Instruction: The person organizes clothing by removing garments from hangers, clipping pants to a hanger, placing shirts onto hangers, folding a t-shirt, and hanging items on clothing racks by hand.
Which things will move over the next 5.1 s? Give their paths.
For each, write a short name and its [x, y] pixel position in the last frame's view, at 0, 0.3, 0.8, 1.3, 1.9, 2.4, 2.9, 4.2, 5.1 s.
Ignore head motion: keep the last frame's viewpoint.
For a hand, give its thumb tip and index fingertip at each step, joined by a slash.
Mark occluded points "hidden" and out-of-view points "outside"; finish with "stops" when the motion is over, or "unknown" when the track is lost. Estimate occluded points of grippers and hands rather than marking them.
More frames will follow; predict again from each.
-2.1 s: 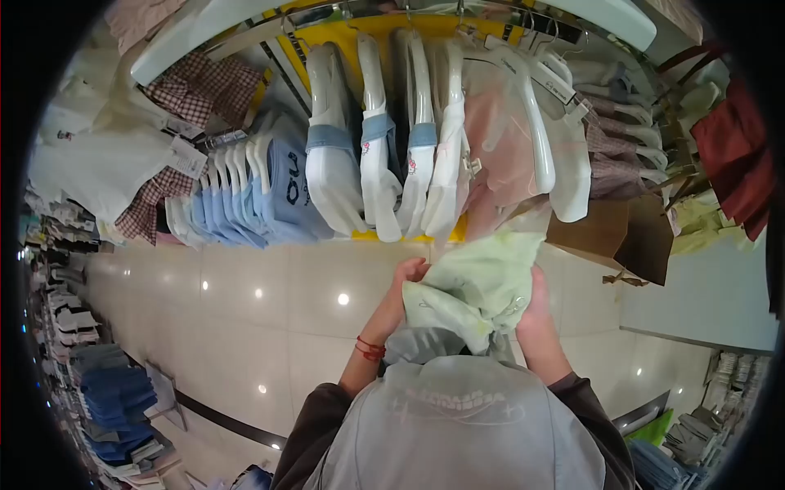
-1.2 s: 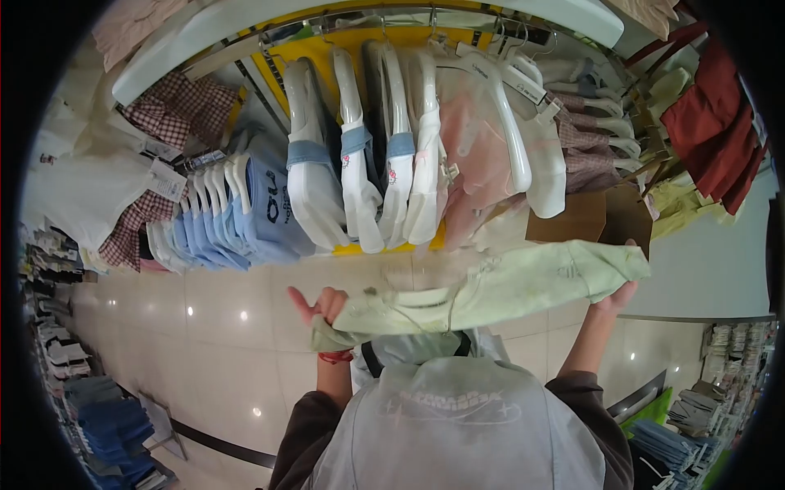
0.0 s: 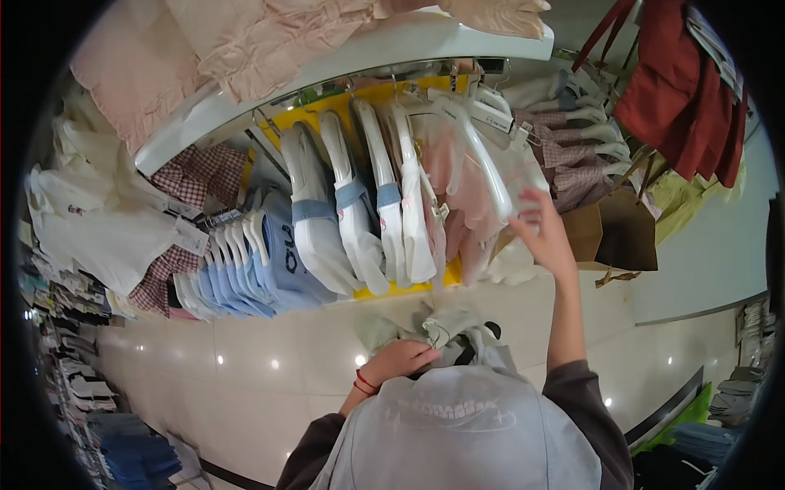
light green t-shirt: [423, 328] [400, 335] [381, 337] [353, 322] [377, 318] [384, 346] [373, 335] [398, 314] [344, 339]
white plastic shirt hanger: [476, 147] [465, 128] [498, 129] [521, 131] [464, 330] [465, 345] [467, 303] [476, 347] [440, 358]
left hand: [436, 355]/[427, 359] [409, 349]/[403, 350] [346, 348]/[352, 341] [325, 343]/[330, 317] [352, 348]/[365, 323] [355, 373]/[374, 348] [320, 331]/[321, 328] [409, 343]/[407, 331] [402, 340]/[394, 324]
right hand: [512, 221]/[525, 190] [470, 168]/[481, 138] [501, 151]/[503, 125] [559, 215]/[563, 188] [496, 348]/[488, 319] [508, 345]/[501, 331] [502, 326]/[500, 311] [483, 348]/[463, 332] [449, 364]/[429, 343]

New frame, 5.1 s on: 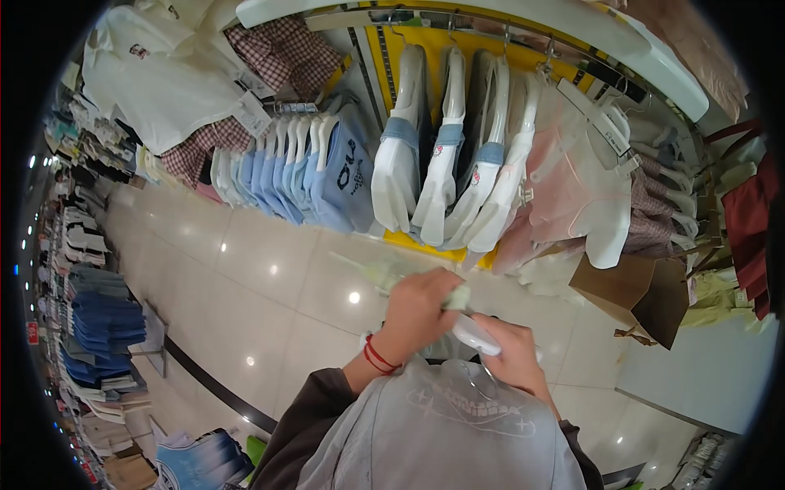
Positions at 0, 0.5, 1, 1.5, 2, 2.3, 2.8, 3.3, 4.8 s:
light green t-shirt: [395, 277] [384, 275] [432, 303] [423, 288] [466, 311] [461, 315] [457, 293] [460, 311] [547, 320]
white plastic shirt hanger: [476, 336] [478, 330] [478, 317] [462, 293] [473, 323] [477, 313] [479, 288] [500, 311] [588, 361]
left hand: [453, 303]/[456, 283] [459, 338]/[483, 310] [448, 324]/[428, 290] [389, 283]/[363, 264] [433, 317]/[408, 290] [465, 329]/[440, 301] [441, 307]/[414, 283] [466, 325]/[447, 298] [539, 283]/[545, 245]
right hand: [483, 345]/[476, 317] [454, 320]/[455, 293] [494, 347]/[480, 323] [518, 323]/[526, 309] [526, 352]/[544, 331] [501, 339]/[516, 293] [522, 311]/[535, 278] [498, 329]/[503, 297] [570, 403]/[591, 349]

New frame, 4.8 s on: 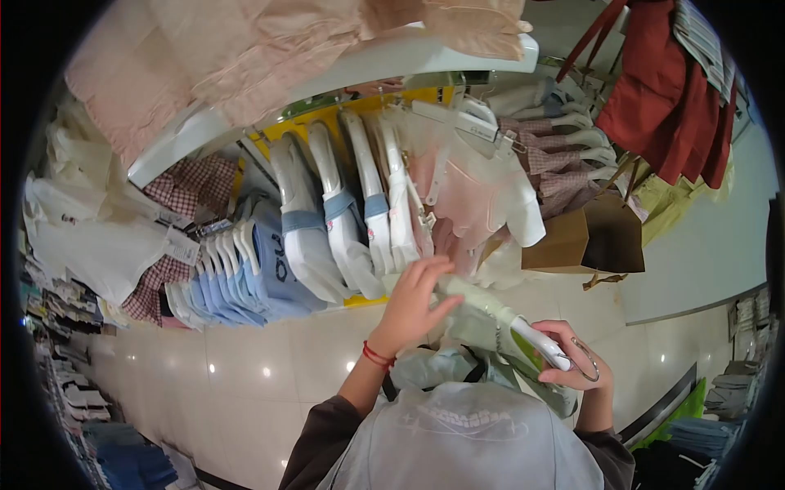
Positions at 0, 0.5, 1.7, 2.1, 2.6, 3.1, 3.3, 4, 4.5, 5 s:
light green t-shirt: [481, 325] [526, 298] [524, 203] [517, 212] [511, 200] [482, 182] [464, 231] stops
white plastic shirt hanger: [537, 341] [555, 326] [485, 144] [481, 153] [468, 126] [463, 134] [465, 127] stops
black shorts: hidden hidden hidden hidden hidden hidden hidden [569, 249] [548, 254] [589, 242]
white clip hanger with plastic strip: [456, 120] [467, 118] [423, 138] [414, 138] [412, 136] [409, 143] [403, 150] [413, 139] stops
pink and white garment: [460, 196] [468, 201] [426, 218] [426, 224] [428, 221] [425, 224] [424, 226] [423, 238] stops
left hand: [458, 297]/[447, 264] [496, 131]/[455, 103] [434, 149]/[416, 127] [424, 144]/[407, 123] [426, 135]/[407, 110] [423, 149]/[401, 132] [419, 147]/[396, 137] [467, 272]/[439, 240] [544, 325]/[524, 304] [600, 269]/[601, 245]
right hand: [539, 383]/[536, 329] [557, 360]/[558, 314] [482, 121]/[472, 111] [472, 126]/[464, 121] [466, 120]/[464, 110] [469, 144]/[472, 131] [518, 190]/[518, 178] [577, 256]/[578, 244] [556, 258]/[552, 243] [595, 238]/[591, 223]

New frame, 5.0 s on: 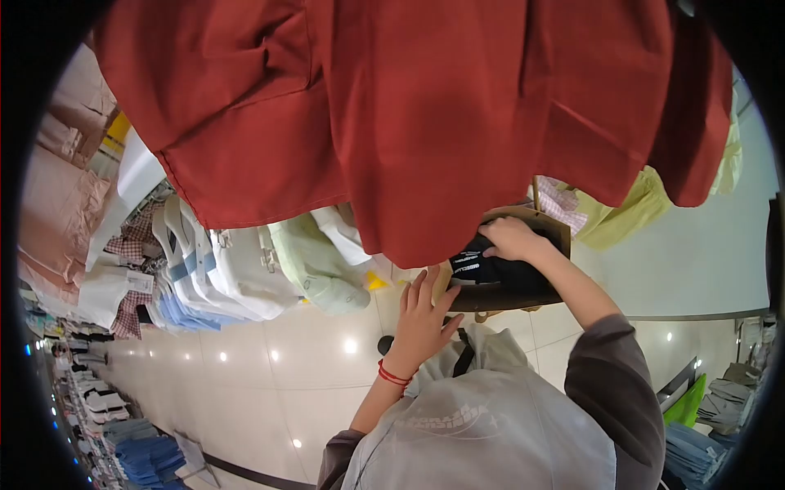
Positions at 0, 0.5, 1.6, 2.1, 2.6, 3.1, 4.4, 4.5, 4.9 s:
black shorts: [481, 263] [485, 304] [252, 384] [259, 400] [246, 406] [234, 413] [230, 390] [227, 393] [240, 407]
white clip hanger with plastic strip: [215, 203] [215, 203] [215, 203] [215, 203] [215, 203] [222, 187] [214, 265] [222, 299] [260, 381]
left hand: [457, 316]/[457, 286] [436, 386]/[413, 303] [251, 442]/[244, 423] [254, 431]/[232, 400] [246, 422]/[236, 408] [242, 419]/[227, 397] [223, 388]/[209, 371] [221, 390]/[202, 366] [225, 389]/[226, 378]
right hand: [489, 257]/[488, 236] [562, 276]/[539, 255] [297, 359]/[289, 344] [282, 376]/[267, 382] [196, 269]/[202, 231] [214, 196]/[227, 153] [224, 290]/[227, 267] [229, 322]/[231, 302] [273, 388]/[279, 379]

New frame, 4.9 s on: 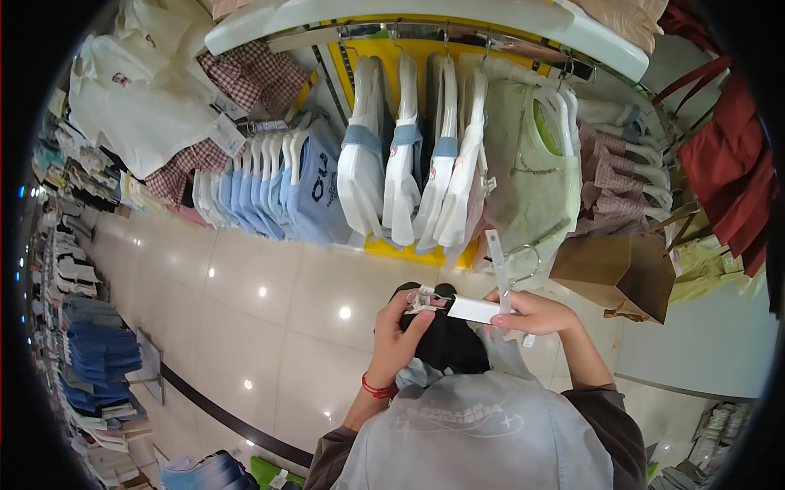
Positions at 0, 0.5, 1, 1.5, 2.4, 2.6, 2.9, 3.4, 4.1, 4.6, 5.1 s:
black shorts: [448, 341] [435, 361] [445, 362] [448, 364] [441, 340] [433, 338] [433, 351] [435, 362] [448, 340] [415, 352] [415, 351]
white clip hanger with plastic strip: [481, 311] [470, 345] [476, 335] [465, 321] [500, 327] [498, 335] [492, 336] [484, 343] [457, 302] [456, 289] [457, 309]
left hand: [429, 311]/[433, 296] [417, 334]/[421, 326] [422, 337]/[422, 321] [440, 346]/[418, 329] [425, 353]/[420, 333] [418, 351]/[414, 331] [420, 353]/[419, 337] [421, 366]/[414, 337] [415, 337]/[405, 326] [389, 333]/[381, 324] [379, 356]/[372, 339]
right hand: [495, 322]/[485, 315] [482, 355]/[475, 336] [494, 353]/[507, 306] [448, 337]/[454, 312] [473, 346]/[483, 322] [469, 359]/[480, 330] [459, 357]/[472, 334] [447, 370]/[454, 345] [572, 283]/[586, 238] [477, 330]/[484, 274] [451, 303]/[447, 277]

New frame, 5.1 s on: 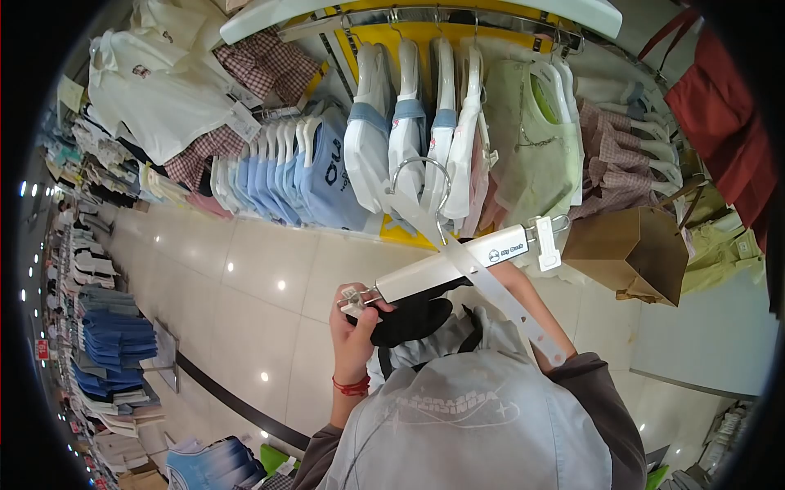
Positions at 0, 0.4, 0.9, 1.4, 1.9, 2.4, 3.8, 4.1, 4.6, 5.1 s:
black shorts: [415, 314] [442, 288] [444, 290] [463, 276] [490, 291] [489, 321] [442, 326] [443, 324] [480, 295] [519, 261]
white clip hanger with plastic strip: [451, 263] [407, 235] [411, 254] [439, 272] [454, 317] [452, 324] [402, 331] [402, 329] [454, 284] [499, 237]
left hand: [371, 306]/[367, 292] [352, 298]/[345, 286] [355, 322]/[348, 307] [401, 341]/[387, 325] [405, 371]/[414, 295] [460, 312]/[469, 254] [403, 282]/[408, 281] [407, 279]/[412, 279] [400, 289]/[423, 284] [440, 277]/[430, 259]
right hand: [454, 271]/[451, 247] [501, 243]/[496, 222] [500, 236]/[506, 229] [513, 237]/[525, 234] [508, 289]/[527, 285] [501, 302]/[519, 296] [459, 283]/[469, 274] [455, 279]/[459, 270] [493, 252]/[504, 236] [562, 212]/[562, 207]

